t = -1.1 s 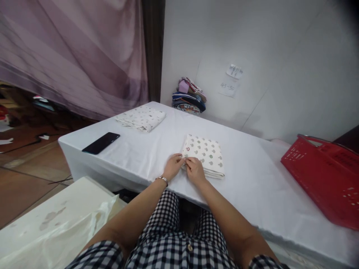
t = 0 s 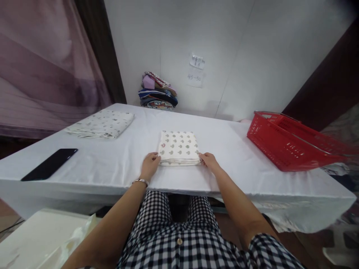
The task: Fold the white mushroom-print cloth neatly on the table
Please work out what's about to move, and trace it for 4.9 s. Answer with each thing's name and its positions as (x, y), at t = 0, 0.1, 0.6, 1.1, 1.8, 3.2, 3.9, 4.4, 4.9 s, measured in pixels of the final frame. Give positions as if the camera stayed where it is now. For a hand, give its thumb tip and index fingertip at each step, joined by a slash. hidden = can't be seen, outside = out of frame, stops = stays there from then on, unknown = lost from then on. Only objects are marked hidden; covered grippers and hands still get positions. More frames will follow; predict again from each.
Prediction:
left hand: (160, 157)/(159, 161) (160, 157)/(159, 161) (159, 157)/(159, 161) (159, 158)/(159, 163) (170, 160)/(173, 158) (184, 156)/(184, 149) (174, 173)/(175, 160) (164, 154)/(162, 152) (172, 156)/(171, 157)
right hand: (200, 153)/(201, 158) (201, 154)/(202, 156) (199, 160)/(199, 154) (201, 161)/(199, 158) (194, 160)/(192, 158) (189, 149)/(185, 147) (181, 150)/(181, 146) (182, 150)/(181, 146) (194, 147)/(192, 143)

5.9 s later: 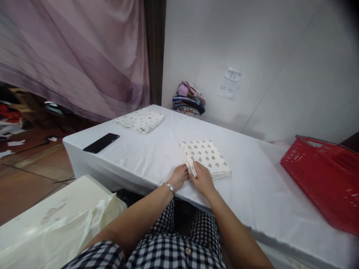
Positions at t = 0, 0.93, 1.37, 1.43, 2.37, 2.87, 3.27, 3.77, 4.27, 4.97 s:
left hand: (191, 168)/(193, 164) (195, 172)/(195, 167) (195, 172)/(195, 167) (195, 172)/(195, 167) (192, 168)/(188, 161) (188, 153)/(186, 154) unknown
right hand: (192, 174)/(191, 162) (198, 174)/(195, 163) (200, 171)/(199, 163) (200, 171)/(198, 163) (199, 176)/(196, 165) (199, 178)/(195, 166) (199, 178)/(195, 167) (195, 179)/(193, 168) (188, 159)/(189, 153) (200, 153)/(203, 149)

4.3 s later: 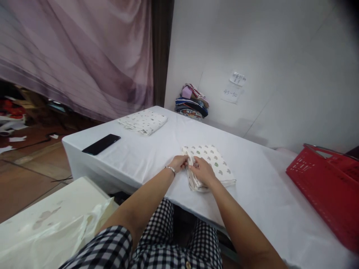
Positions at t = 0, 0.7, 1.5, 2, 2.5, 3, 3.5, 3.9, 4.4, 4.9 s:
white mushroom-print cloth: (209, 166) (206, 167) (204, 167) (204, 168) (202, 168) (202, 169) (204, 168) (204, 167) (207, 165) (209, 164)
left hand: (189, 156)/(187, 159) (190, 156)/(189, 158) (192, 164)/(189, 165) (189, 168)/(187, 170) (186, 168)/(184, 170) (186, 169)/(181, 166) (184, 169)/(179, 164) (180, 156)/(174, 153) (178, 158)/(182, 154) (182, 162)/(190, 156)
right hand: (191, 166)/(192, 159) (203, 158)/(206, 154) (218, 160)/(221, 161) (217, 162)/(219, 166) (218, 164)/(221, 165) (198, 174)/(198, 165) (184, 196)/(186, 178) (188, 194)/(186, 181) (213, 195)/(209, 184) (211, 190)/(208, 184)

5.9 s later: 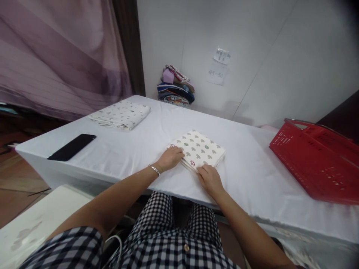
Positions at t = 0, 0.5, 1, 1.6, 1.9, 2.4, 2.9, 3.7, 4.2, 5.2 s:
left hand: (182, 157)/(183, 157) (181, 159)/(184, 159) (183, 158)/(183, 160) (184, 162)/(188, 161) (196, 170)/(202, 164) (196, 169)/(201, 165) (184, 145)/(183, 139) (188, 156)/(188, 148) (190, 154)/(189, 147) (190, 148)/(189, 140)
right hand: (198, 173)/(197, 171) (204, 175)/(199, 171) (203, 172)/(199, 169) (202, 177)/(197, 171) (205, 182)/(199, 177) (192, 153)/(196, 146) (192, 156)/(196, 150) (188, 153)/(192, 147) (203, 154)/(211, 149) (207, 146)/(215, 143)

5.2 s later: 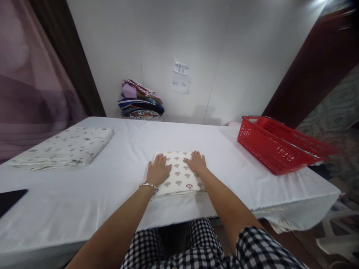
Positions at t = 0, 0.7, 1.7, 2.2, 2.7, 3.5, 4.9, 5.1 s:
left hand: (169, 165)/(167, 157) (170, 165)/(167, 157) (167, 181)/(166, 172) (166, 199)/(163, 182) (173, 200)/(173, 189) (172, 198)/(173, 189) (184, 191)/(184, 183) (183, 189)/(185, 185)
right hand: (186, 158)/(193, 152) (186, 170)/(192, 161) (189, 188)/(191, 175) (201, 193)/(198, 181) (207, 184)/(203, 174) (210, 170)/(212, 174) stops

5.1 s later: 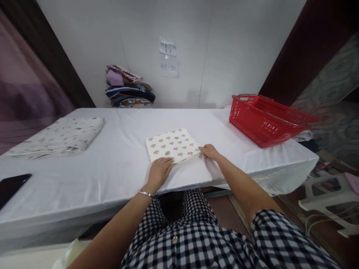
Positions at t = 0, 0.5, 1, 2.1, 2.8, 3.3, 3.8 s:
right hand: (199, 148)/(202, 152) (198, 148)/(202, 152) (196, 147)/(199, 150) (198, 149)/(201, 151) (201, 150)/(203, 149) (187, 159)/(183, 159) (187, 159)/(184, 158)

